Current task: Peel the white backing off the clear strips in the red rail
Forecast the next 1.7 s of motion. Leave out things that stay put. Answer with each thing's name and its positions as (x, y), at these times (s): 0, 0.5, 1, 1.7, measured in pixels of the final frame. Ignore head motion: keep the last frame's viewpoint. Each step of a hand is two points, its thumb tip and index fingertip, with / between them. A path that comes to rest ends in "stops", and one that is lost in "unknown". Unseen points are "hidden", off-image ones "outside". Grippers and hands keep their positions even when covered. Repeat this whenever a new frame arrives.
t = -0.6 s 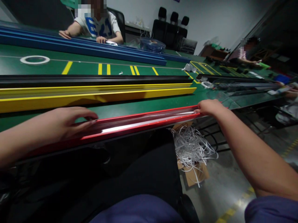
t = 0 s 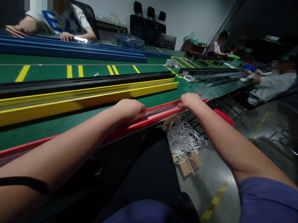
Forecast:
left hand: (147, 114)/(140, 114) (145, 114)/(141, 114) (146, 113)/(141, 114) (157, 111)/(165, 109)

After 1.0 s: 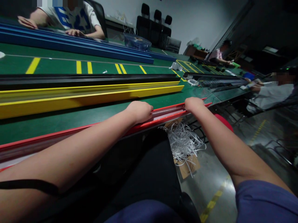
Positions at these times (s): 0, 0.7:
left hand: (153, 114)/(148, 115) (164, 113)/(171, 111)

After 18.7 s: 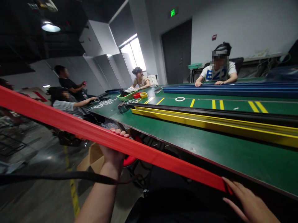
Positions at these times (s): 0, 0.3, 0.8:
long red rail: (126, 146) (111, 122) (141, 75)
left hand: (110, 131)/(114, 133) (128, 124)/(132, 128) (174, 110)/(182, 117)

